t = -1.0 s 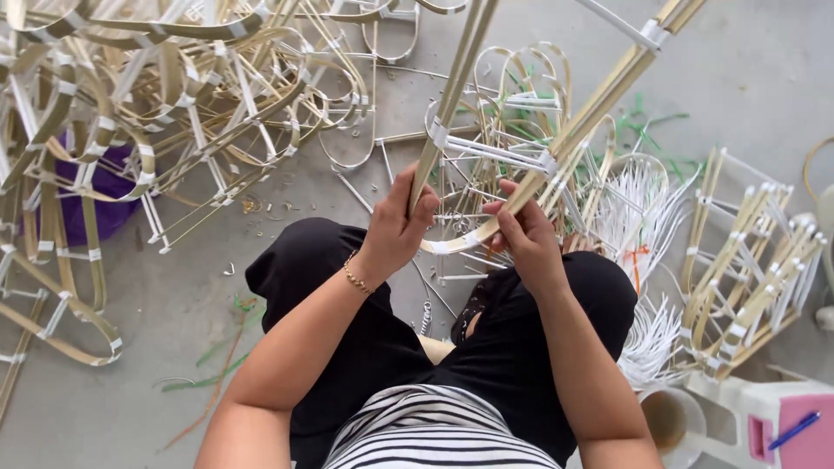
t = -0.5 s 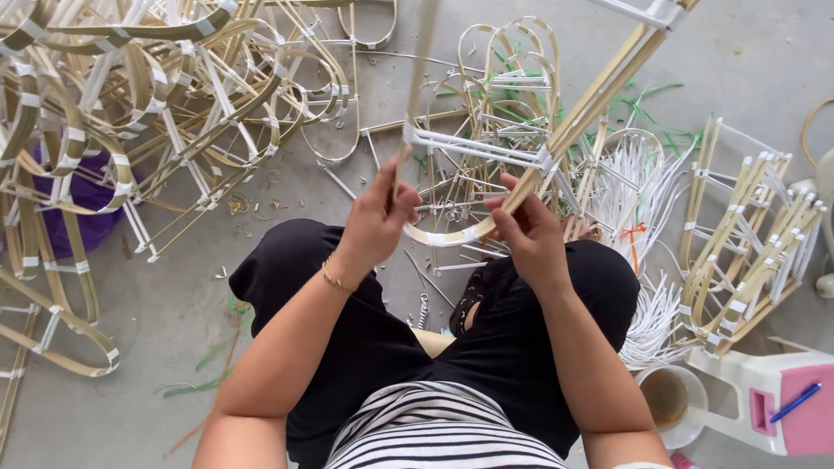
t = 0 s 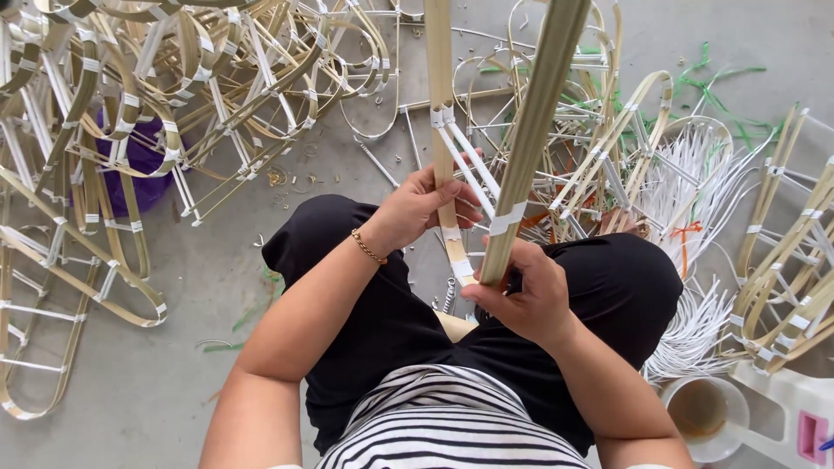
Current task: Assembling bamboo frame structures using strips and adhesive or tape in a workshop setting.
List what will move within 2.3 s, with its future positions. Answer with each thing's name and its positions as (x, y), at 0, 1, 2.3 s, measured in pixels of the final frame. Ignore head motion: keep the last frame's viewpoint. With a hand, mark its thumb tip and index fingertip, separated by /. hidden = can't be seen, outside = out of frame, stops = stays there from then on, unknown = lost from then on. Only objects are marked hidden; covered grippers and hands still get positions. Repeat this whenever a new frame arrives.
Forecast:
long looped bamboo frame with white crossbars: (493, 117) (631, 192) (452, 103)
left hand: (454, 182)/(474, 154) (488, 256)/(501, 200) (444, 223)/(464, 197)
right hand: (470, 290)/(492, 243) (610, 199)/(615, 189) (532, 337)/(539, 331)

